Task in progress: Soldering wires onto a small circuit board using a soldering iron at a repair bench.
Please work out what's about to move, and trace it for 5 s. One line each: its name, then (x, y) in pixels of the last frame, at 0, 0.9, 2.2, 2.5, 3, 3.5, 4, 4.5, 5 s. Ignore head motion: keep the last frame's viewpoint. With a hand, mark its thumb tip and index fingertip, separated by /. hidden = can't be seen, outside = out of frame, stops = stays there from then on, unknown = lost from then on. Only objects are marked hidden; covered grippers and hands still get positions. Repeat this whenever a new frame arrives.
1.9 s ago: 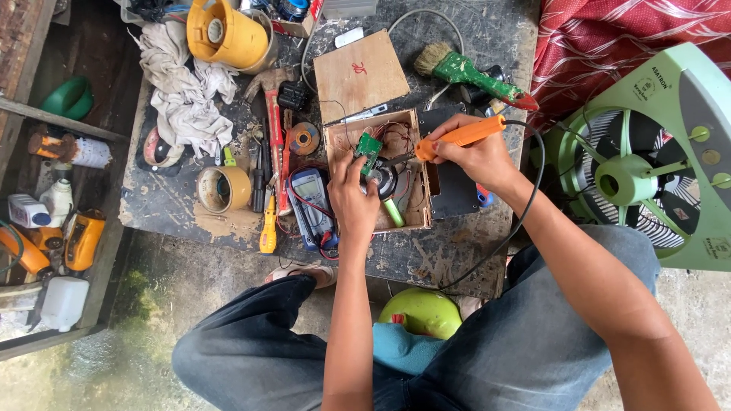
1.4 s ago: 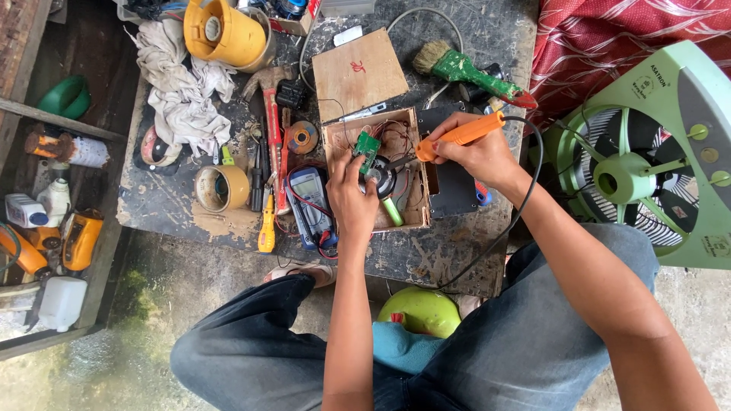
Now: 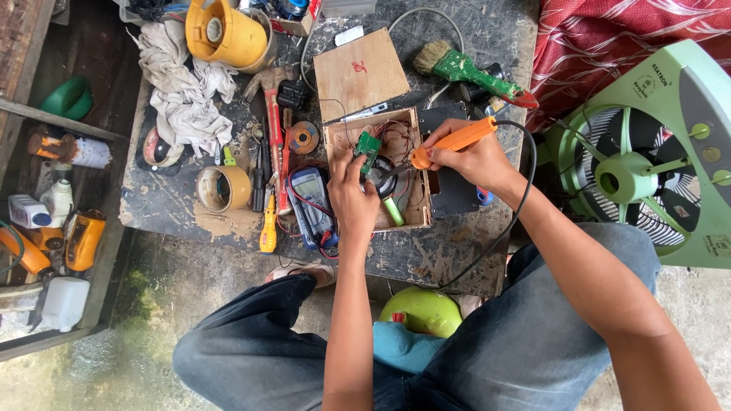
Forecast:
orange soldering iron: (445, 144) (446, 143) (433, 155) (435, 155) (428, 167) (449, 141) (451, 139) (459, 133) (450, 145)
right hand: (429, 154)/(423, 143) (432, 153)/(426, 141) (421, 163)/(416, 152) (422, 162)/(418, 151) (413, 171)/(410, 163) (431, 145)/(430, 137) (435, 140)/(432, 134) (443, 135)/(442, 128) (436, 149)/(433, 141)

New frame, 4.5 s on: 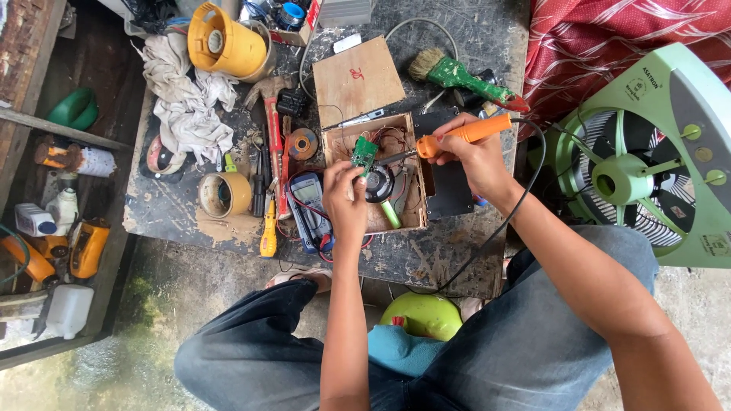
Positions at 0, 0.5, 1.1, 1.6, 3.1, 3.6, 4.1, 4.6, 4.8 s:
orange soldering iron: (452, 137) (444, 148) (444, 150) (444, 149) (445, 149) (437, 155) (439, 151) stops
left hand: (362, 179)/(363, 174) (373, 190)/(368, 175) stops
right hand: (436, 139)/(436, 132) (430, 153)/(428, 145) (429, 156)/(426, 149) (429, 156)/(426, 147) (429, 157)/(426, 148) (422, 166)/(418, 153) (423, 159)/(419, 147) stops

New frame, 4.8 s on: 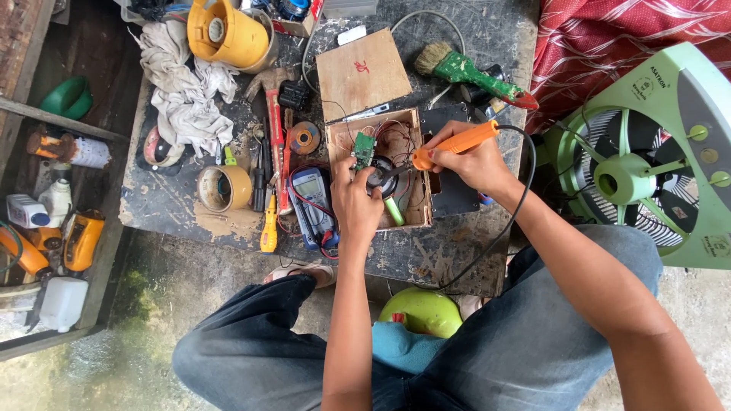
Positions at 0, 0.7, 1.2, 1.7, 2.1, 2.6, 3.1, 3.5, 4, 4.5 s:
orange soldering iron: (445, 146) (446, 145) (447, 147) (449, 144) (450, 144) (447, 148) (461, 183) (462, 184) (489, 155) (469, 133)
small green circuit board: (364, 147) (364, 148) (364, 147) (364, 147) (363, 148) (360, 153) (400, 188) (402, 193) (388, 169) (379, 149)
left hand: (377, 191)/(371, 173) (377, 191)/(372, 173) (377, 191)/(372, 173) (377, 191)/(372, 174) (379, 186)/(372, 174) (368, 172)/(352, 153) (399, 207)/(387, 190) (400, 206)/(391, 195) (385, 186)/(372, 161) (372, 164)/(367, 141)
right hand: (430, 154)/(426, 144) (430, 154)/(426, 145) (431, 155)/(426, 146) (433, 152)/(429, 144) (435, 150)/(430, 141) (432, 148)/(432, 138) (452, 183)/(455, 174) (453, 187)/(457, 176) (491, 157)/(490, 148) (469, 135)/(469, 125)

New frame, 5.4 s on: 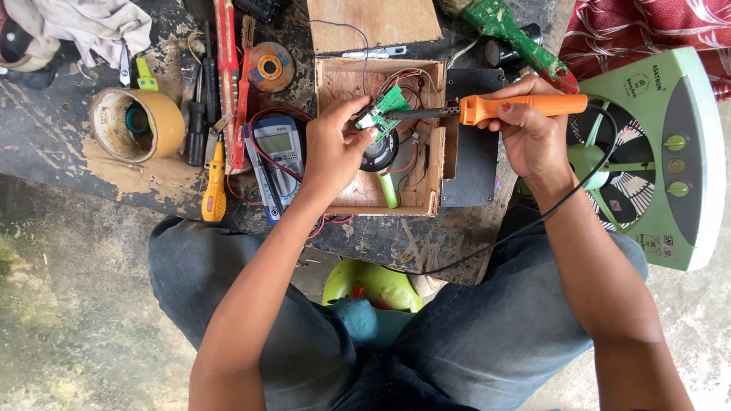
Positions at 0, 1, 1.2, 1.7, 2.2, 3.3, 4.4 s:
orange soldering iron: (498, 108) (502, 107) (500, 106) (504, 103) (504, 103) (507, 102) (511, 101)
right hand: (499, 110)/(497, 101) (506, 107)/(504, 98) (505, 105)/(504, 97) (508, 102)/(507, 95) (506, 103)/(506, 95) (511, 105)/(510, 95) (512, 102)/(512, 94)

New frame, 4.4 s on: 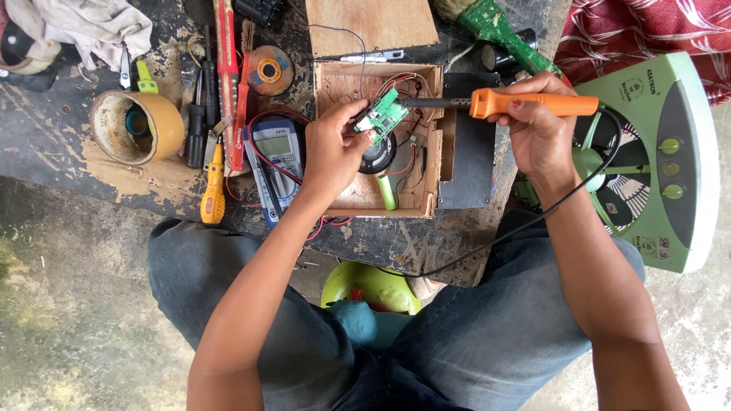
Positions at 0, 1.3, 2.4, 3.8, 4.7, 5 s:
orange soldering iron: (508, 104) (498, 110) (491, 113) (448, 184) (489, 142) (488, 144)
right hand: (509, 105)/(510, 97) (496, 111)/(496, 102) (491, 114)/(492, 104) (444, 199)/(442, 190) (486, 155)/(501, 135) (481, 158)/(497, 137)

